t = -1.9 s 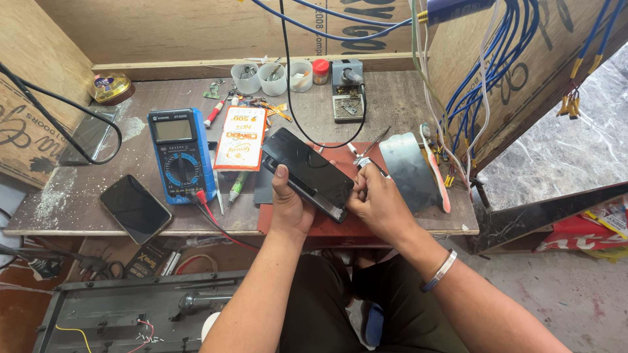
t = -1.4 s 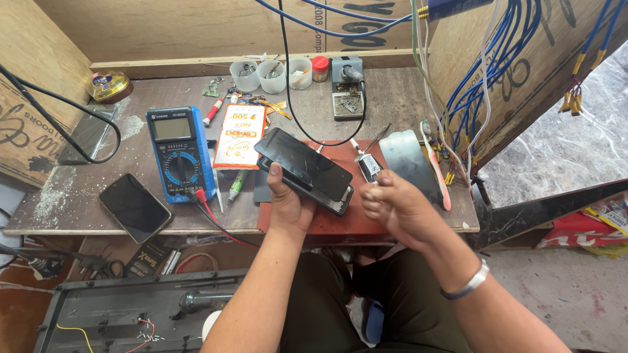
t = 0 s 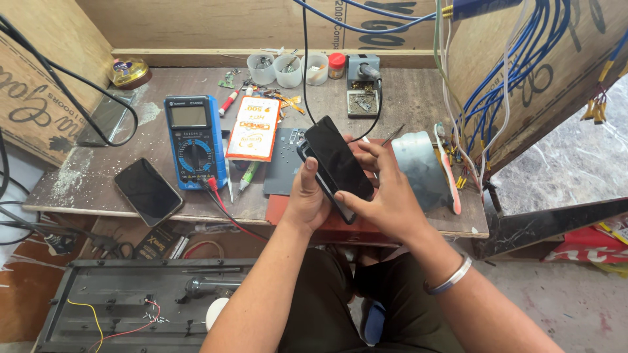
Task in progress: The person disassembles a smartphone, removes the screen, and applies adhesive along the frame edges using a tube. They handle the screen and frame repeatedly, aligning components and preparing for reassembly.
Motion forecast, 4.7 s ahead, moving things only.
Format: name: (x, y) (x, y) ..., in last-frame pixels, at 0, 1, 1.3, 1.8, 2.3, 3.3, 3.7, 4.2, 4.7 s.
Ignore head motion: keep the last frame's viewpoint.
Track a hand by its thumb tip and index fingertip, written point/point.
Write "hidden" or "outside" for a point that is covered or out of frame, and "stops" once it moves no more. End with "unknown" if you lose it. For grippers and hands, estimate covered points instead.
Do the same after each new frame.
black phone screen: (339, 160) (325, 183) (336, 202) (345, 206) (354, 207) (394, 179) (408, 167) (412, 165) (415, 157)
opened smartphone frame: (327, 181) (314, 184) (332, 194) (343, 199) (353, 199) (392, 169) (406, 156) (411, 155) (414, 148)
left hand: (307, 161)/(349, 139) (275, 161)/(333, 141) (288, 172)/(352, 157) (297, 168)/(368, 166) (313, 166)/(380, 175) (360, 145)/(418, 151) (375, 136)/(431, 140) (382, 134)/(433, 141) (384, 123)/(436, 129)
right hand: (338, 197)/(362, 143) (359, 171)/(370, 150) (364, 153)/(364, 134) (363, 158)/(357, 146) (367, 152)/(370, 152) (410, 129)/(410, 124) (430, 120)/(427, 113) (436, 120)/(431, 114) (445, 111)/(433, 102)

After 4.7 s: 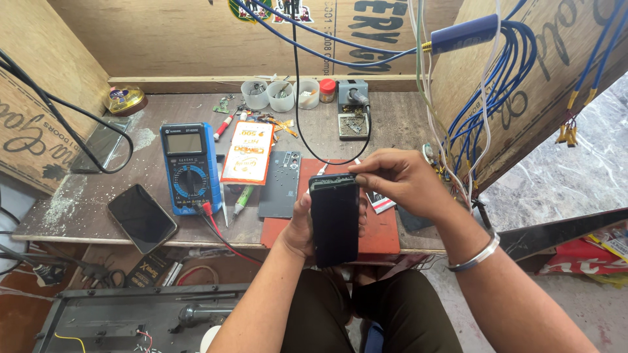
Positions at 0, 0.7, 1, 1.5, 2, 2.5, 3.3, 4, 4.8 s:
black phone screen: (335, 224) (344, 216) (343, 218) (341, 210) (339, 208) (353, 199) (353, 226) (329, 220) (325, 210)
opened smartphone frame: (334, 215) (342, 207) (341, 211) (339, 205) (338, 206) (339, 203) (353, 231) (331, 237) (317, 206)
left hand: (300, 195)/(358, 193) (313, 191)/(365, 187) (306, 191)/(364, 191) (298, 182)/(353, 177) (290, 176)/(353, 169) (319, 189)/(359, 173) (315, 239)/(314, 212) (303, 214)/(296, 209) (295, 197)/(293, 185)
right hand: (361, 180)/(351, 171) (365, 172)/(371, 165) (374, 183)/(379, 184) (441, 254)/(430, 259) (413, 310)/(402, 279) (346, 243)/(374, 175) (377, 256)/(356, 181) (346, 252)/(332, 181) (307, 252)/(297, 237)

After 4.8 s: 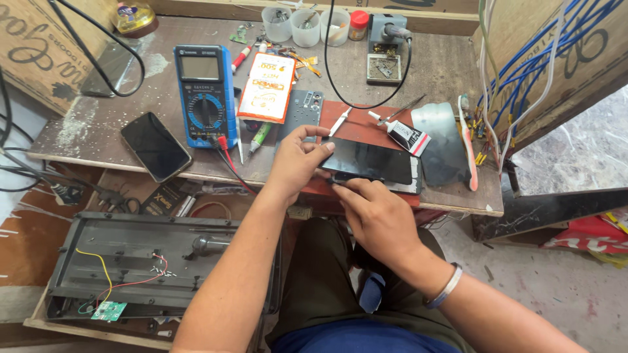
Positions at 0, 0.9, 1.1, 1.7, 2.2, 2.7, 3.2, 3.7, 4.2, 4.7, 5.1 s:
black phone screen: (366, 161) (359, 139) (360, 137) (363, 134) (365, 133) (368, 127) (372, 128) (376, 129) (377, 130) (380, 121) (381, 117)
left hand: (335, 143)/(331, 130) (330, 128)/(325, 117) (332, 125)/(328, 113) (332, 124)/(328, 113) (332, 123)/(329, 111) (336, 119)/(332, 107) (341, 117)/(337, 106) (343, 119)/(339, 107) (345, 119)/(341, 107) (348, 109)/(343, 99) (348, 107)/(344, 96)
right hand: (346, 205)/(337, 188) (336, 176)/(336, 156) (336, 172)/(339, 162) (339, 171)/(336, 157) (369, 176)/(382, 180) (361, 167)/(362, 152) (371, 171)/(368, 150) (376, 169)/(377, 151) (382, 170)/(393, 168) (392, 153)/(395, 141) (390, 147)/(387, 146)

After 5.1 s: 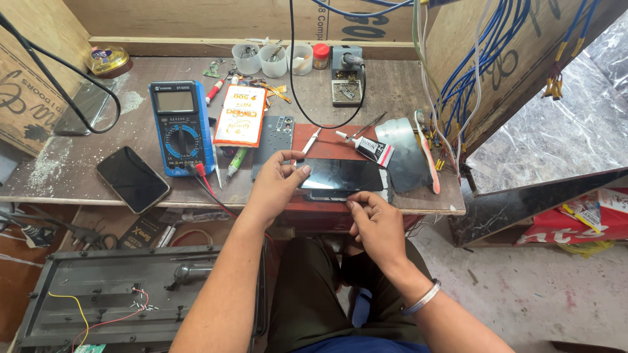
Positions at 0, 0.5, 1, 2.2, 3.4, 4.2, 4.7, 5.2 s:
black phone screen: (339, 175) (341, 174) (343, 174) (352, 178) (356, 170) (354, 162) (348, 160) (346, 161)
opened smartphone frame: (343, 190) (343, 190) (343, 190) (343, 190) (360, 186) (359, 177) (353, 172) (354, 169)
left hand: (308, 169)/(304, 157) (310, 168)/(305, 156) (312, 168)/(307, 155) (321, 173)/(314, 158) (330, 170)/(322, 157) (328, 162)/(322, 151) (321, 160)/(317, 148) (320, 161)/(313, 149)
right hand: (350, 203)/(348, 201) (360, 201)/(356, 202) (392, 253)/(392, 240) (416, 203)/(422, 203) (407, 173)/(406, 166) (402, 170)/(401, 164) (395, 163)/(396, 162) (438, 170)/(440, 165)

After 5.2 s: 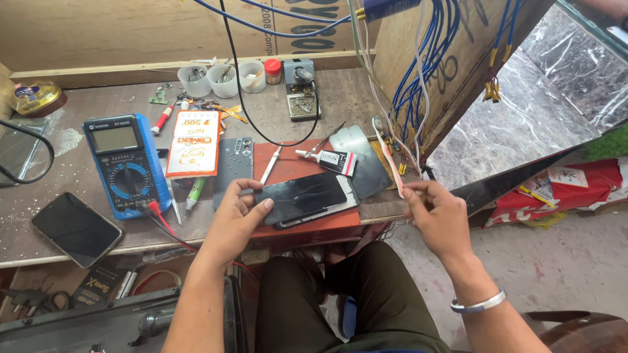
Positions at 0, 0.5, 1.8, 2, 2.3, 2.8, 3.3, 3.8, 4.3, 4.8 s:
black phone screen: (301, 197) (292, 199) stops
opened smartphone frame: (311, 210) (311, 210) (300, 192) (300, 192) (300, 191) stops
left hand: (269, 203)/(261, 187) (263, 201)/(255, 181) (242, 182)/(246, 166) stops
right hand: (404, 196)/(406, 190) (353, 209)/(355, 198) (331, 186)/(338, 180) (324, 183)/(337, 177) (333, 185)/(341, 175) (329, 179)/(343, 172) (319, 175)/(341, 172) (309, 175)/(334, 171) (307, 177)/(328, 173) (303, 177)/(315, 176)

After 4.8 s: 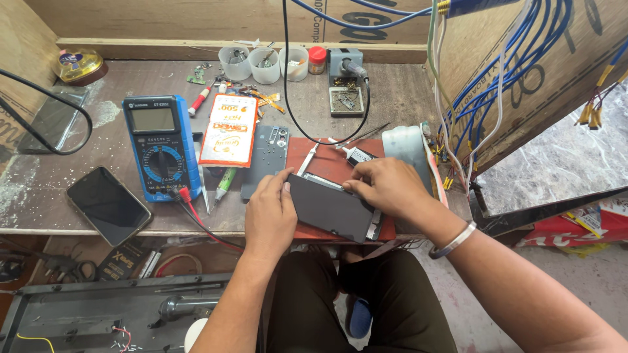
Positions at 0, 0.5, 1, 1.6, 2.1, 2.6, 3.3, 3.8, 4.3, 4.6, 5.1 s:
black phone screen: (330, 208) (330, 208) (330, 209) (330, 209) (332, 210) (334, 212) (342, 210) stops
left hand: (285, 184)/(290, 169) (285, 186)/(291, 170) (285, 185)/(291, 170) (284, 188)/(292, 174) (284, 188)/(292, 173) (287, 190)/(292, 175) (294, 189)/(300, 175) stops
right hand: (346, 188)/(357, 187) (346, 188)/(355, 184) (336, 168)/(346, 171) (327, 180)/(335, 174) (366, 147)/(372, 177) (330, 185)/(327, 168) (369, 163)/(367, 151) (349, 184)/(350, 175) (326, 170)/(343, 169) (336, 176)/(342, 173) (320, 167)/(335, 169)

